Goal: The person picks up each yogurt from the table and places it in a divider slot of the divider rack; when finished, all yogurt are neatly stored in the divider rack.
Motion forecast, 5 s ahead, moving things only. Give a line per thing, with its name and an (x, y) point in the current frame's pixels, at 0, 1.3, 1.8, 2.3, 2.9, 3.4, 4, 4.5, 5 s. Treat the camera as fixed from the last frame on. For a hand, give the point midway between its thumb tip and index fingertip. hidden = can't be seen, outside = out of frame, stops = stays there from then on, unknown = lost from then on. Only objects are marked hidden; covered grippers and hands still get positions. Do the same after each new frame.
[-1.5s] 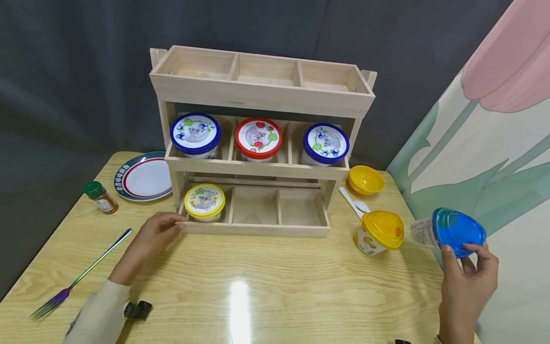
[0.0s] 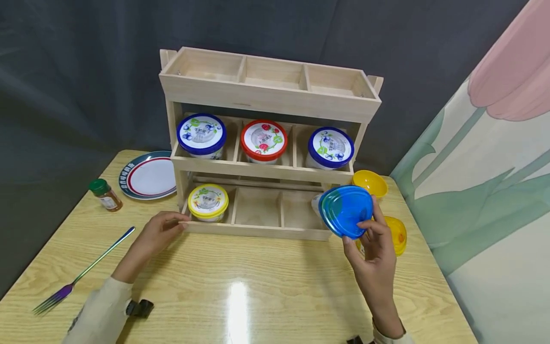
yogurt cup with blue triangular lid: (343, 211) (309, 205) stops
yogurt cup with yellow triangular lid: (389, 237) (389, 237) (389, 237) (389, 237) (389, 237) (387, 238) (386, 237) (376, 235) (345, 235)
right hand: (358, 230) (322, 213) (317, 209) (328, 223) (382, 236) (404, 237) (399, 240) (389, 247) (359, 254)

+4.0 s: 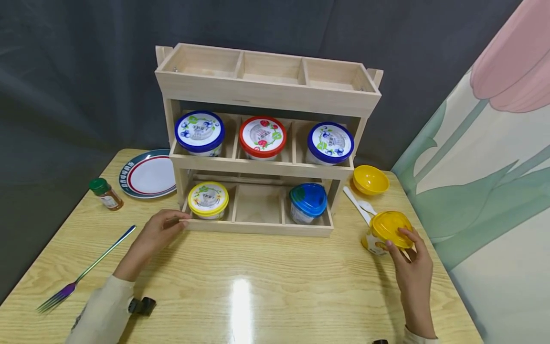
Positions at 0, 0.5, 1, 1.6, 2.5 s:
yogurt cup with yellow triangular lid: (388, 233) (377, 231) (345, 232) (295, 209) (265, 200)
right hand: (401, 236) (391, 243) (360, 250) (310, 229) (276, 211)

